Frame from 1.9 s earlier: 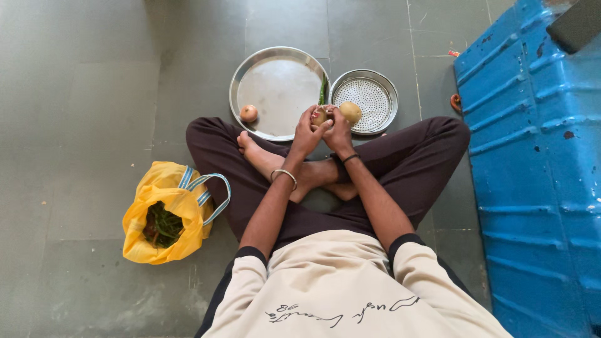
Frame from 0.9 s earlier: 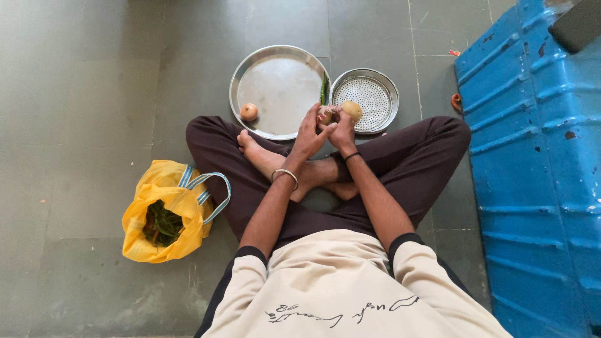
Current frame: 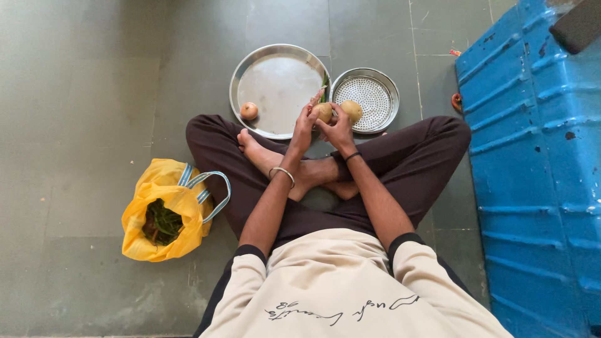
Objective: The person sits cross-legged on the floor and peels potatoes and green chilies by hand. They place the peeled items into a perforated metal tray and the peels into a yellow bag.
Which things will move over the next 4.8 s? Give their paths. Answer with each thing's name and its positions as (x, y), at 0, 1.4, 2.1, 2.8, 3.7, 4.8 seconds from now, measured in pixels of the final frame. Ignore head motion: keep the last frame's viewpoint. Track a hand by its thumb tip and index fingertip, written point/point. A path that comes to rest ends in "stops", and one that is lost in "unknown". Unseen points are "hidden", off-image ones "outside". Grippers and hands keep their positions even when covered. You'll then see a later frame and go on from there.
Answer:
brown potato: (323, 113) (322, 118) (317, 111) (355, 85) (345, 90) (345, 90)
small red-striped cloth: (316, 99) (318, 113) (312, 104) (319, 121) (323, 128) (328, 124)
left hand: (317, 111)/(318, 100) (319, 112)/(319, 104) (315, 100)/(317, 95) (315, 113)/(317, 109) (318, 117)/(317, 114) (178, 204)/(168, 217)
right hand: (317, 121)/(326, 105) (313, 127)/(322, 110) (309, 121)/(318, 97) (344, 93)/(363, 82) (328, 119)/(325, 117) (331, 116)/(330, 113)

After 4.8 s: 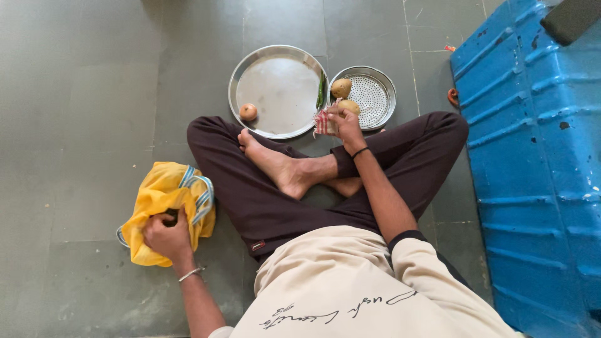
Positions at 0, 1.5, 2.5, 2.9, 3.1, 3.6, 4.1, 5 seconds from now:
small red-striped cloth: (327, 123) (325, 126) (325, 126) (324, 125) (325, 125) (321, 121) (331, 117) (321, 133)
curved green chili: hidden hidden hidden (144, 207) (128, 195) (302, 94) (324, 109) (307, 113)
left hand: (179, 207)/(169, 220) (183, 199)/(161, 202) (176, 201)/(149, 197) (151, 203)/(143, 205) (135, 193)/(129, 195) (296, 98)/(302, 97) (317, 118)/(317, 113) (305, 104)/(307, 99)
right hand: (330, 114)/(329, 112) (327, 118)/(326, 117) (326, 118)/(325, 116) (326, 118)/(325, 115) (328, 118)/(323, 115) (325, 113)/(322, 112) (339, 103)/(336, 103) (317, 123)/(316, 125)

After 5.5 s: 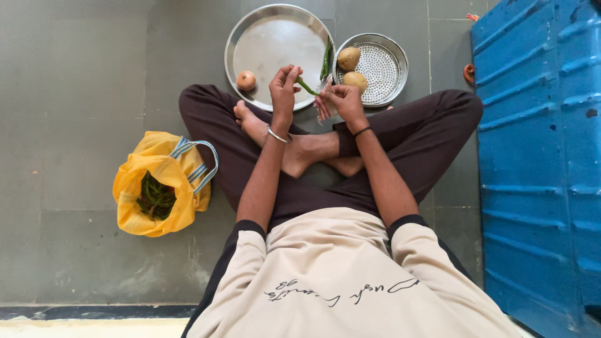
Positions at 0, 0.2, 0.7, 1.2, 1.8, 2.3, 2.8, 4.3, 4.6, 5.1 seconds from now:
small red-striped cloth: (324, 105) (330, 96) (339, 84) (339, 81) (326, 94) (331, 89) (343, 80) (331, 84) (337, 82) (344, 80)
curved green chili: (306, 86) (311, 83) (328, 78) (327, 61) (340, 75) (347, 72) (354, 68) (331, 72) (338, 92) (343, 101)
left hand: (295, 69)/(299, 70) (297, 71)/(299, 71) (322, 98)/(321, 95) (321, 87)/(322, 85) (326, 102)/(327, 101) (331, 102)/(329, 97) (332, 102)/(331, 101) (330, 104)/(332, 101) stops
right hand: (324, 92)/(322, 95) (333, 83)/(331, 85) (353, 74)/(349, 69) (354, 74)/(345, 70) (332, 91)/(333, 86) (336, 87)/(338, 85) (346, 80)/(346, 74) (337, 85)/(338, 77) (342, 81)/(342, 76) (351, 76)/(349, 73)

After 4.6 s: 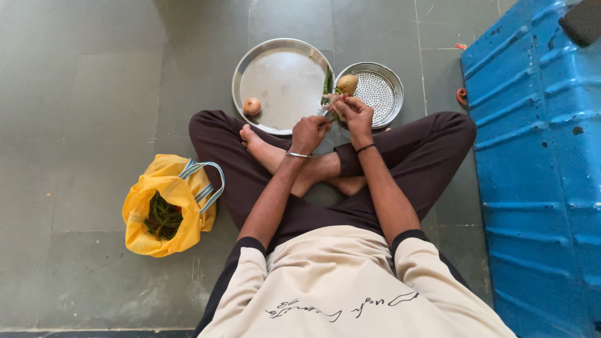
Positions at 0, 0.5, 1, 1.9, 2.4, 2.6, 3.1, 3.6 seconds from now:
small red-striped cloth: (335, 104) (341, 102) (341, 102) (348, 103) (375, 99) (362, 106) (340, 109) (338, 104)
curved green chili: (336, 114) (341, 121) (342, 122) (343, 122) (333, 101) (317, 84) (320, 92) (328, 98)
left hand: (330, 126)/(329, 124) (329, 128)/(330, 125) (330, 129)/(329, 127) (330, 131)/(330, 129) (321, 118)/(319, 116) (315, 107)/(312, 106) (319, 111)/(316, 109) (322, 112)/(319, 110)
right hand: (339, 103)/(339, 99) (348, 98)/(346, 96) (346, 99)/(342, 98) (355, 98)/(353, 94) (384, 91)/(378, 90) (374, 93)/(362, 97) (342, 106)/(338, 106) (338, 106)/(335, 106)

